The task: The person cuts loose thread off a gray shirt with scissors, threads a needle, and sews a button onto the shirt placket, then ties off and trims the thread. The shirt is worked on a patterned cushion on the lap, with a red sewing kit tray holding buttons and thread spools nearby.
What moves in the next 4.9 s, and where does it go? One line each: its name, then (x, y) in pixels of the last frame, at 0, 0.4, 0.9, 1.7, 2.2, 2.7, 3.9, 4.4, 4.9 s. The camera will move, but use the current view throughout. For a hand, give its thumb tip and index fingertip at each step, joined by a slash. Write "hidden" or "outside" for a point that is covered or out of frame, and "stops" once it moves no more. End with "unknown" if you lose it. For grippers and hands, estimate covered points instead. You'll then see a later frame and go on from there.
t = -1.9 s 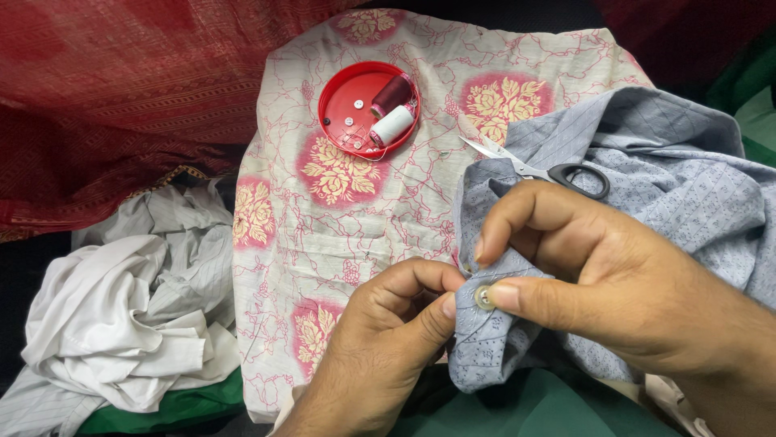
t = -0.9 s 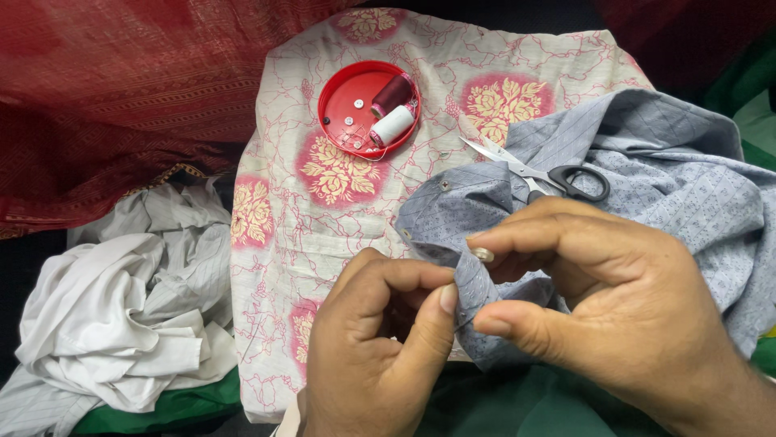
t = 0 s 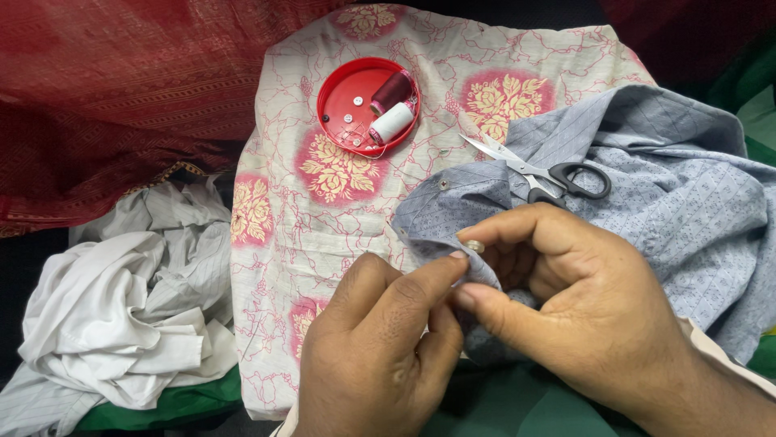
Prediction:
gray patterned shirt: (624, 212) (621, 213) (618, 214) (621, 214) (620, 215) (618, 215) (620, 216) (616, 217) (560, 259)
threaded sewing needle: hidden (457, 265) (448, 262) (451, 269) (447, 269) (443, 273) hidden (451, 282) (680, 103)
pale shirt button: (474, 246) hidden hidden hidden hidden hidden (455, 277) (446, 287) (422, 274)
left hand: (449, 306)/(455, 260) (451, 292)/(442, 274) (443, 285)/(428, 277) (440, 294)/(434, 283) (435, 294)/(429, 283) (432, 294)/(429, 280) (439, 288)/(432, 256) (438, 279)/(438, 278) (406, 262)/(409, 268)
right hand: (470, 304)/(460, 242) (497, 255)/(477, 247) (497, 259)/(486, 256) (492, 267)/(482, 249) (491, 277)/(475, 261) (501, 267)/(474, 265) (462, 302)/(453, 265) (462, 307)/(469, 291) (652, 151)/(637, 155)

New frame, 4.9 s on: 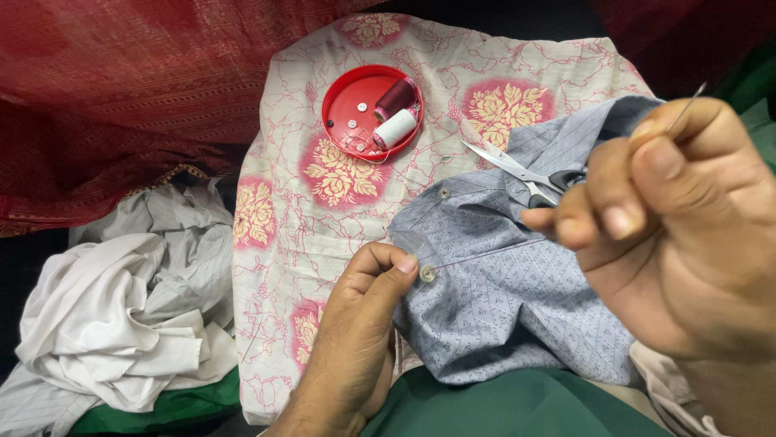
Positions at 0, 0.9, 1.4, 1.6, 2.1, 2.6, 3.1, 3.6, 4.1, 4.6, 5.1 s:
gray patterned shirt: (564, 261) (591, 260) (609, 159) (615, 178) (615, 214) (613, 214) (613, 221) stops
threaded sewing needle: (686, 108) (555, 157) (545, 226) (545, 228) (486, 287) (484, 303) hidden hidden hidden hidden hidden
pale shirt button: (427, 274) (435, 274) (445, 285) (453, 292) (467, 304) (467, 303) hidden hidden hidden hidden hidden
left hand: (411, 262)/(414, 268) (417, 273)/(411, 260) (452, 307)/(438, 265) (465, 320)/(452, 274) (471, 335)/(466, 289) (472, 331)/(467, 287) (465, 325)/(457, 284) (448, 310)/(452, 274) (448, 326)/(465, 285) (415, 289)/(432, 268) (436, 307)/(453, 281)
right hand: (659, 154)/(644, 158) (584, 191)/(582, 161) (565, 261)/(528, 216) (576, 264)/(549, 242) (530, 300)/(505, 281) (513, 313)/(494, 284) (472, 321)/(466, 282) (465, 317)/(456, 285) (462, 319)/(458, 301) (464, 308)/(467, 277) (460, 301)/(462, 279)

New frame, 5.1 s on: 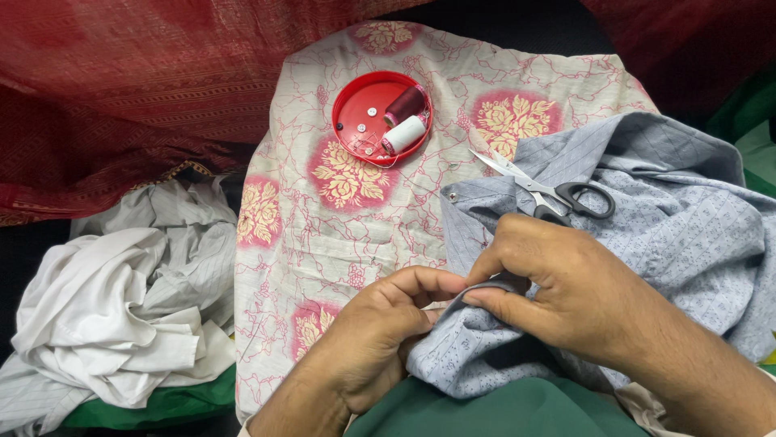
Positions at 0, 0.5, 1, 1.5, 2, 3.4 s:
gray patterned shirt: (624, 237) (638, 233) (662, 215) (657, 219) (571, 276) (605, 180)
threaded sewing needle: hidden (438, 293) (360, 267) (335, 264) (337, 268) (254, 251)
pale shirt button: hidden (476, 292) (503, 266) (496, 261) (508, 247) hidden
left hand: (445, 312)/(461, 287) (426, 302)/(425, 294) (358, 276)/(356, 268) (333, 271)/(330, 263) (335, 275)/(334, 269) (296, 247)/(312, 217)
right hand: (470, 306)/(472, 285) (490, 291)/(492, 283) (511, 232)/(512, 244) (511, 228)/(512, 242) (530, 220)/(530, 230) (559, 257)/(576, 257)

